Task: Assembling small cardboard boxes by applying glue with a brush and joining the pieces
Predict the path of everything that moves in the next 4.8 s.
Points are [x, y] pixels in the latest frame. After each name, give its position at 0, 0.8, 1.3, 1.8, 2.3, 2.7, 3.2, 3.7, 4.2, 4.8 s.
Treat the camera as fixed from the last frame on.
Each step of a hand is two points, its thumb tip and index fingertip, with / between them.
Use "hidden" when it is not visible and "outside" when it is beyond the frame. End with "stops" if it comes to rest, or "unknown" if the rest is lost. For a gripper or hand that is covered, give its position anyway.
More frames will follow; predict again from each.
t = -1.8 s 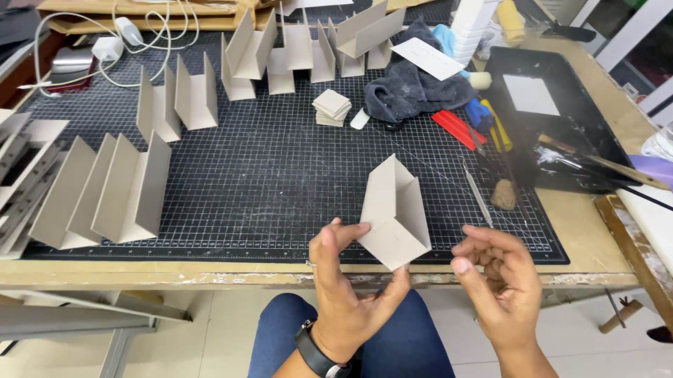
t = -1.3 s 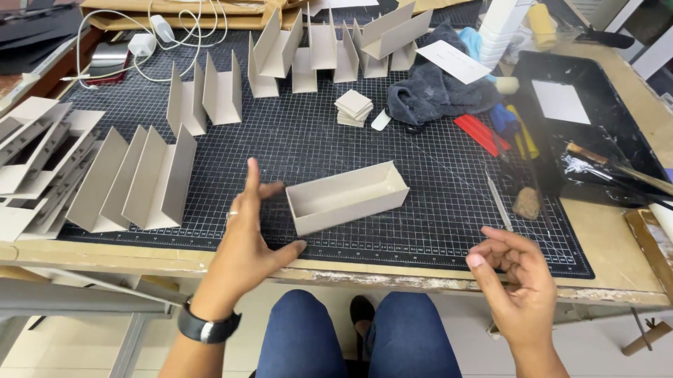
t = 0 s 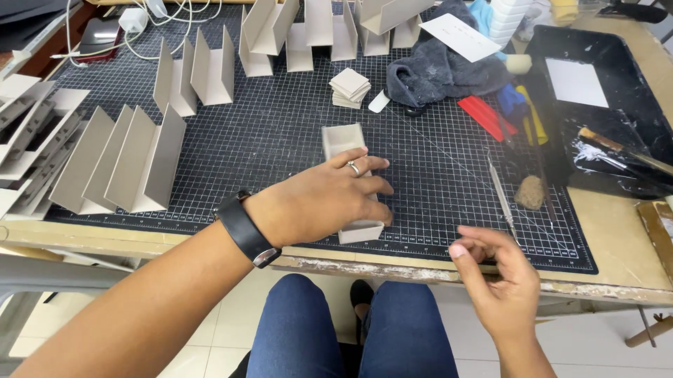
open grey cardboard box: [351, 181] [355, 176] stops
left hand: [361, 204]/[390, 221] [366, 228]/[370, 216] [366, 229]/[372, 217] [367, 227]/[371, 216] [364, 226]/[373, 212] [371, 230]/[369, 210] [371, 229]/[369, 217] [372, 228]/[372, 217] [371, 228]/[371, 215] [354, 218]/[352, 189]
right hand: [454, 250]/[461, 230] [381, 232]/[382, 226] [379, 230]/[377, 227] [377, 231]/[377, 230] [392, 215]/[389, 210] [397, 218]/[391, 199] [385, 229]/[382, 221] [386, 230]/[380, 223] [384, 231]/[379, 222] [389, 228]/[390, 214]

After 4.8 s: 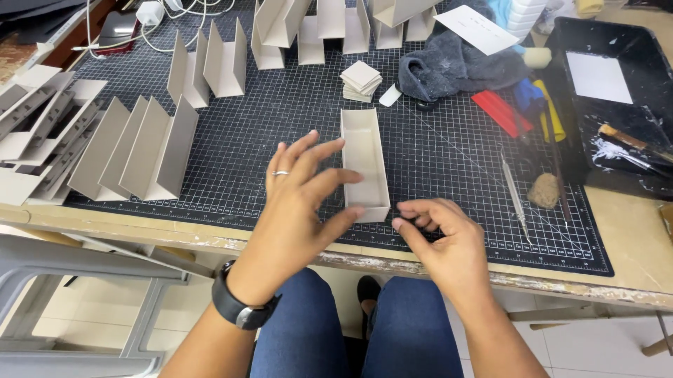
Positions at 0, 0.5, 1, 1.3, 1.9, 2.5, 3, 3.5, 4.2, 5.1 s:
open grey cardboard box: [365, 166] [363, 166] [362, 165] [361, 165] [360, 166] [358, 167] [306, 154] [261, 144] [276, 161] [276, 161]
cardboard insert with dark window: hidden [18, 100] [18, 100] [18, 100] [18, 100] [18, 100] [18, 100] [18, 100] [9, 83] [276, 129]
left hand: [360, 212]/[359, 182] [353, 219]/[356, 186] [336, 213]/[371, 181] [338, 211]/[378, 180] [342, 211]/[385, 170] [321, 180]/[321, 158] [207, 208]/[201, 178] outside [15, 92]/outside [283, 130]/[247, 102]
right hand: [396, 224]/[398, 209] [390, 212]/[381, 205] [392, 209]/[382, 211] [391, 211]/[382, 212] [391, 211]/[381, 213] [385, 234]/[400, 160] [319, 149]/[325, 123] [268, 134]/[283, 111] [324, 141]/[330, 116] [337, 138]/[346, 115]

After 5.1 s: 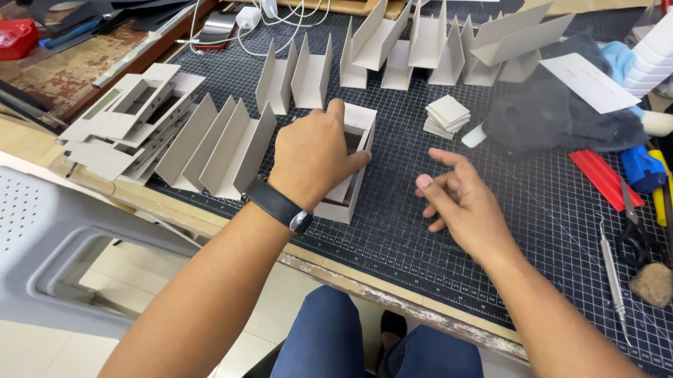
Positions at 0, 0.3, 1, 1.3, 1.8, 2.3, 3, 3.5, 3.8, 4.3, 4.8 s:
open grey cardboard box: [345, 187] [345, 187] [345, 187] [347, 192] [351, 187] [356, 194] [344, 201] [345, 201] [345, 199] [350, 202] [343, 199]
cardboard insert with dark window: [347, 150] [349, 153] [350, 155] [350, 155] [351, 157] [355, 173] [338, 177] [339, 176] [337, 174] [342, 178] [336, 176]
left hand: [364, 158]/[335, 125] [366, 155]/[339, 126] [367, 163]/[337, 135] [368, 165]/[337, 144] [366, 175]/[345, 143] [353, 205]/[358, 156] [325, 199]/[357, 167] [326, 198]/[357, 167] [325, 198]/[357, 166] [350, 212]/[373, 172] [363, 195]/[363, 177]
right hand: [423, 180]/[433, 156] [424, 180]/[434, 157] [422, 181]/[433, 157] [422, 181]/[434, 157] [421, 182]/[433, 158] [418, 196]/[432, 156] [378, 234]/[393, 186] [379, 232]/[396, 185] [378, 233]/[397, 185] [379, 240]/[400, 179] [372, 235]/[393, 183]

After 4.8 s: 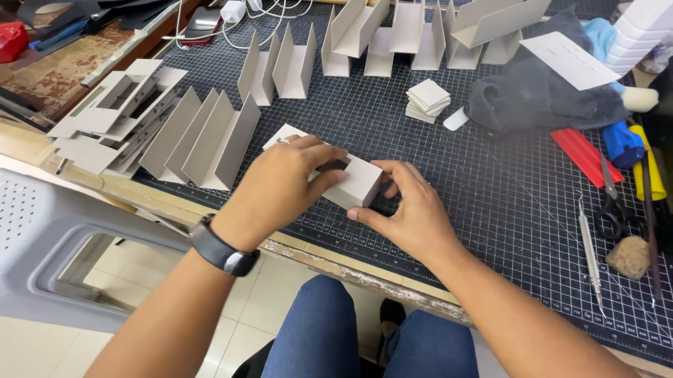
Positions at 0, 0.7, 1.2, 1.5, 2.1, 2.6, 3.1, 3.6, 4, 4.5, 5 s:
open grey cardboard box: [328, 183] [323, 177] [323, 177] [323, 177] [335, 175] [353, 197] [339, 198] [350, 203] [359, 203] stops
cardboard insert with dark window: [323, 162] [324, 162] [324, 161] [324, 161] [337, 162] [352, 183] [339, 184] [346, 191] [357, 192] [367, 186] [371, 189]
left hand: [343, 176]/[344, 159] [365, 191]/[358, 165] [368, 190]/[356, 161] [367, 190]/[355, 162] [352, 213]/[356, 179] [310, 235]/[342, 207] [313, 248]/[277, 193] [328, 253]/[285, 194] [346, 258]/[294, 198] [358, 252]/[301, 198] [367, 256]/[307, 202]
right hand: [355, 215]/[375, 165] [351, 214]/[373, 171] [352, 214]/[374, 171] [353, 215]/[375, 173] [354, 238]/[369, 175] [377, 202]/[372, 168] [336, 195]/[331, 190] [353, 232]/[342, 214] [338, 256]/[350, 195] [356, 242]/[356, 202] [357, 250]/[356, 212]

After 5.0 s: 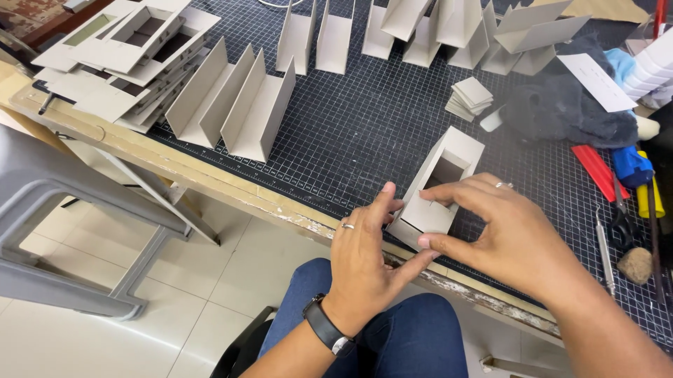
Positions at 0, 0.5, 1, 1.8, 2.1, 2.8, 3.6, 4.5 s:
open grey cardboard box: [432, 194] [434, 194] [439, 194] [443, 214] [446, 216] [453, 219] [474, 214] [478, 213]
cardboard insert with dark window: [443, 181] [443, 184] [444, 183] [451, 204] [451, 205] [463, 206] [486, 201] [485, 199]
left hand: [437, 249]/[387, 187] [424, 243]/[388, 187] [430, 246]/[410, 197] [429, 214]/[439, 205] [415, 185]/[424, 181] [434, 181]/[425, 177] [447, 199]/[447, 196] [455, 204]/[463, 204]
right hand: [423, 242]/[419, 202] [420, 243]/[417, 206] [423, 242]/[418, 207] [466, 290]/[443, 236] [481, 280]/[451, 237] [459, 245]/[459, 224] [500, 238]/[492, 232] [500, 236]/[491, 234]

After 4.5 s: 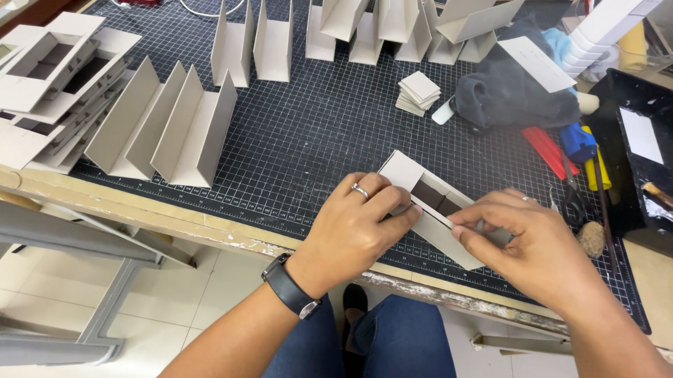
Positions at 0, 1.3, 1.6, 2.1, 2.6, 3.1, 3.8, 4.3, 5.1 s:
open grey cardboard box: [433, 215] [444, 220] [443, 219] [450, 217] [435, 216] [424, 215] [425, 222] [426, 218] [427, 215]
cardboard insert with dark window: [439, 201] [446, 203] [445, 202] [452, 205] [439, 208] [428, 209] [427, 215] [427, 212] [429, 209]
left hand: [407, 211]/[416, 210] [419, 205]/[414, 209] [416, 204]/[412, 210] [422, 206]/[415, 211] [413, 208]/[406, 204] [472, 284]/[463, 248] [447, 291]/[453, 250] [450, 287]/[453, 250] [452, 284]/[453, 247]
right hand: [458, 235]/[450, 233] [462, 234]/[442, 222] [469, 235]/[440, 223] [504, 221]/[478, 204] [487, 267]/[476, 226] [467, 281]/[471, 233] [455, 286]/[459, 250] [459, 281]/[464, 254] [448, 281]/[459, 255]

